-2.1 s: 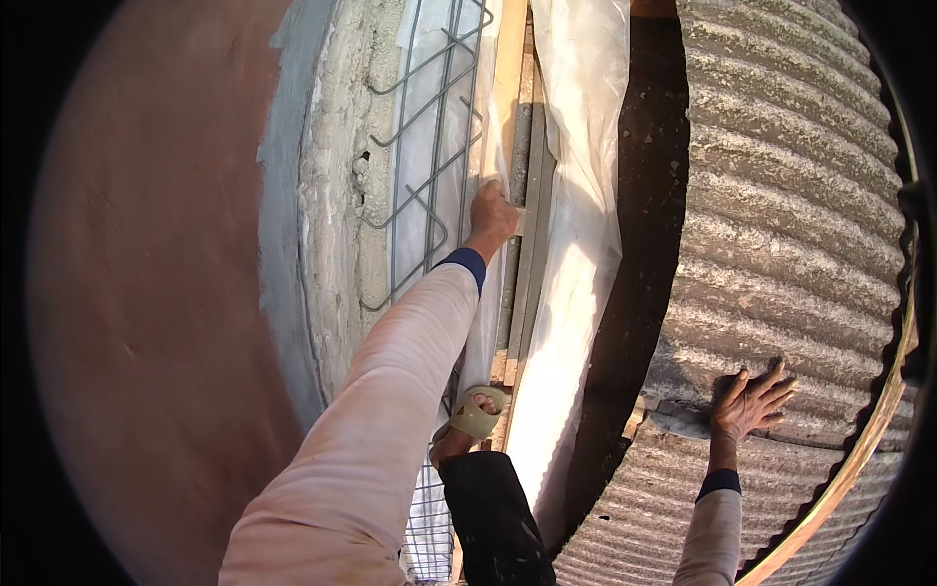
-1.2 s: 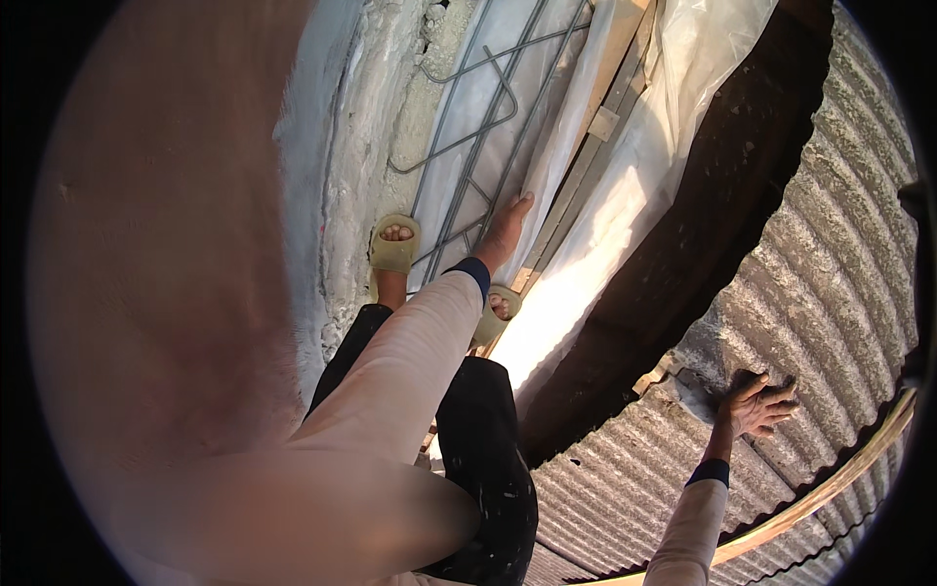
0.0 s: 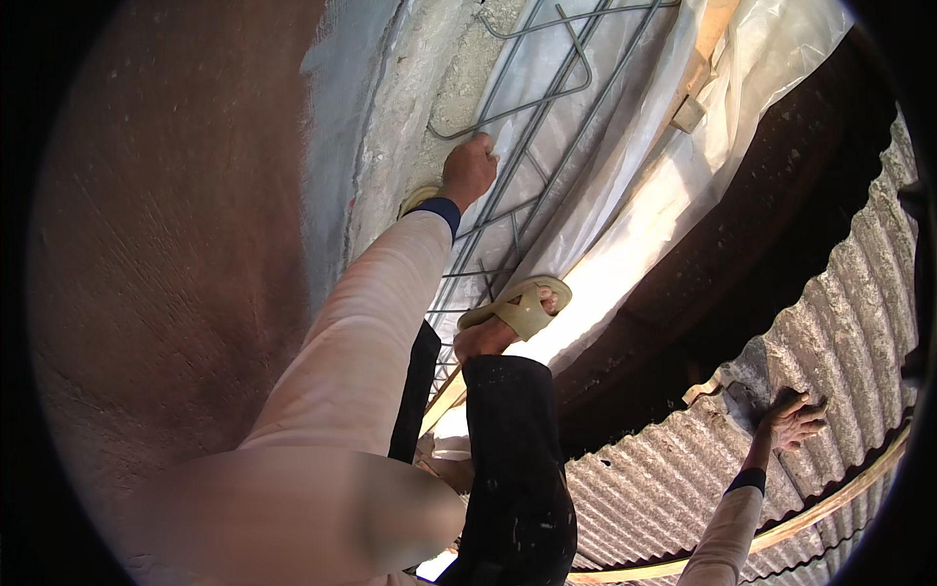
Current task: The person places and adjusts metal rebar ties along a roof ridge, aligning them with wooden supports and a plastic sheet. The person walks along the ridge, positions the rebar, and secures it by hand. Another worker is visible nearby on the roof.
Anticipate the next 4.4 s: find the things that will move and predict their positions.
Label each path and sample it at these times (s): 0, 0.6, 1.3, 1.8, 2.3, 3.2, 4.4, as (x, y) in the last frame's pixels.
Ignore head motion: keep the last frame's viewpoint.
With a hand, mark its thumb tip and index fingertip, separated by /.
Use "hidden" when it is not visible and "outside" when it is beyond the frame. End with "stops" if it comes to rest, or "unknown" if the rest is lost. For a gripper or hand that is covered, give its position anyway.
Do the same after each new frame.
translucent white plastic sheet: (556, 176) (556, 176) (556, 176) (556, 176) (556, 176) (556, 176) outside
left hand: (495, 158)/(490, 147) (535, 196)/(509, 141) (527, 173)/(503, 154) (509, 292)/(507, 283) (426, 294)/(430, 279) (603, 109)/(599, 111) outside
right hand: (806, 393)/(829, 408) (806, 392)/(830, 409) (800, 389)/(824, 407) (801, 387)/(825, 405) (790, 373)/(813, 389) (831, 374)/(838, 375) (889, 317)/(908, 322)

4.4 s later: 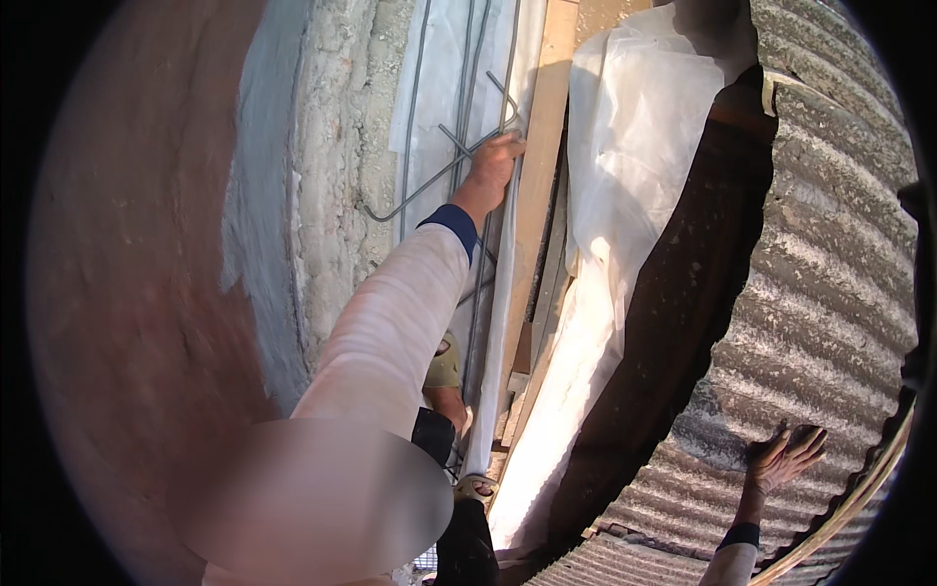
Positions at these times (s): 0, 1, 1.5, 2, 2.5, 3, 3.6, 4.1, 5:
translucent white plastic sheet: (483, 132) (506, 103) (528, 121) (550, 177) (561, 297) (538, 313) (277, 343) stops
left hand: (525, 140)/(526, 134) (521, 113)/(507, 109) (546, 134)/(544, 108) (550, 193)/(548, 179) (526, 296)/(514, 296) (554, 295)/(537, 296) (486, 351)/(474, 334) (362, 479)/(355, 467) unknown

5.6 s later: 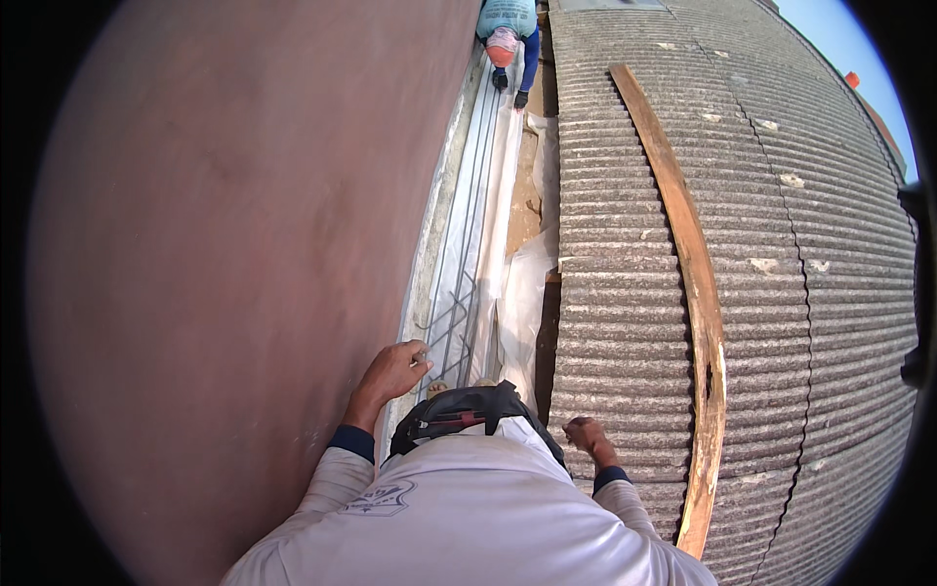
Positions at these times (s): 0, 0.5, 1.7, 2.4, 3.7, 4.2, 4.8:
left hand: (430, 365)/(426, 352) (430, 367)/(427, 353) (427, 367)/(426, 353) (453, 372)/(462, 362) (327, 295)/(373, 289) (403, 490)/(393, 465) (342, 497)/(320, 478)
right hand: (564, 425)/(564, 432) (558, 436)/(558, 443) (564, 426)/(563, 432) (562, 409)/(561, 419) (511, 330)/(508, 318) (212, 514)/(127, 410) (205, 465)/(130, 409)

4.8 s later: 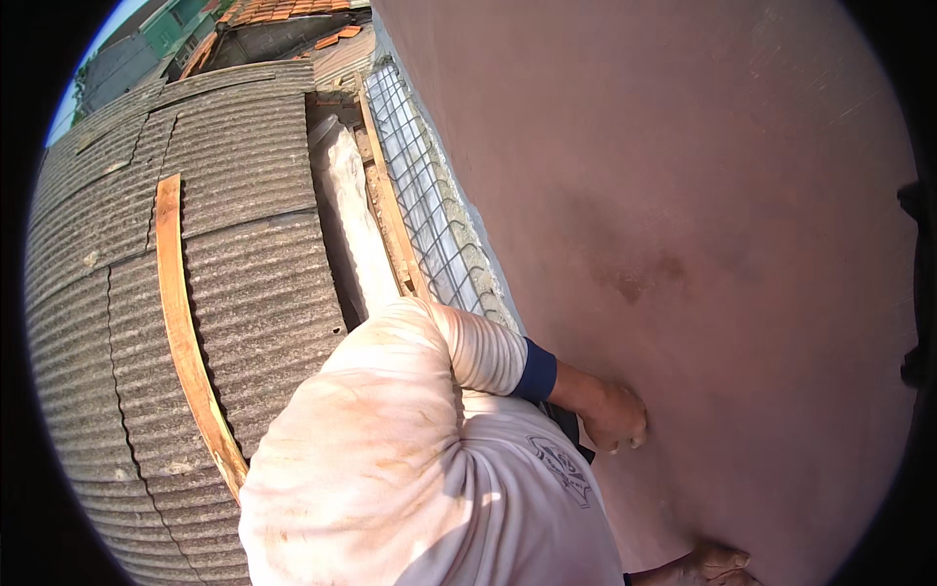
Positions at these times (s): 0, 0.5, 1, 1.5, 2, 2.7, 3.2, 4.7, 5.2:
translucent white plastic sheet: (436, 234) (436, 234) (436, 234) (436, 234) (436, 234) (448, 309) (444, 310) (442, 317) (438, 282)
left hand: (610, 451)/(632, 442) (640, 452)/(632, 442) (550, 382)/(550, 377) (419, 374)/(416, 377) (450, 348)/(448, 352) (439, 328)/(436, 330) (438, 320)/(437, 322) (424, 318)/(420, 321) (423, 298)/(422, 302)
right hand: (744, 543)/(782, 572) (632, 491)/(653, 446) (531, 291)/(521, 274) (514, 364)/(511, 355) (446, 321)/(449, 324) (432, 307)/(435, 296) (432, 297)/(431, 292) (431, 310)/(429, 307) (425, 304)/(427, 303)

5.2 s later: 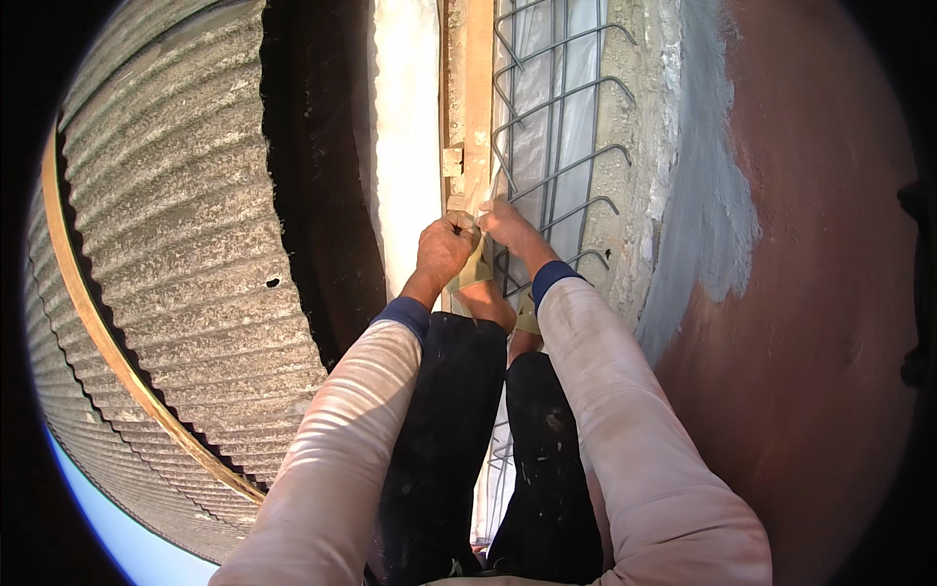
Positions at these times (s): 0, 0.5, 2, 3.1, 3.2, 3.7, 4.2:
translucent white plastic sheet: (520, 190) (528, 134) (509, 97) (481, 116) (475, 115) (481, 131) (483, 155)
left hand: (474, 229)/(468, 231) (507, 189)/(496, 177) (497, 164)/(488, 160) (473, 130)/(465, 136) (474, 124)/(466, 132) (484, 123)/(474, 130) (485, 122)/(474, 130)
right hand: (476, 222)/(481, 209) (498, 162)/(504, 147) (513, 92)/(513, 102) (531, 126)/(543, 118) (527, 160)/(535, 149) (471, 183)/(493, 185) (471, 234)/(479, 237)

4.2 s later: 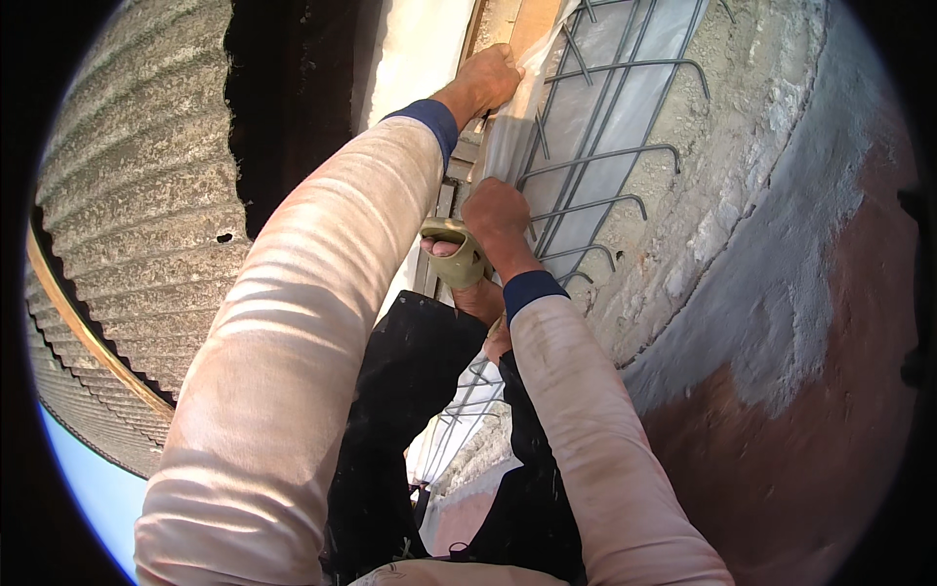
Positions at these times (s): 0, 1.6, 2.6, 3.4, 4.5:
translucent white plastic sheet: (542, 139) (588, 50) (599, 24) outside outside
left hand: (522, 69)/(507, 76) (520, 81)/(514, 76) (562, 24)/(559, 17) (567, 30)/(565, 19) outside
right hand: (473, 198)/(481, 202) (664, 135)/(664, 123) (616, 42)/(625, 42) outside outside

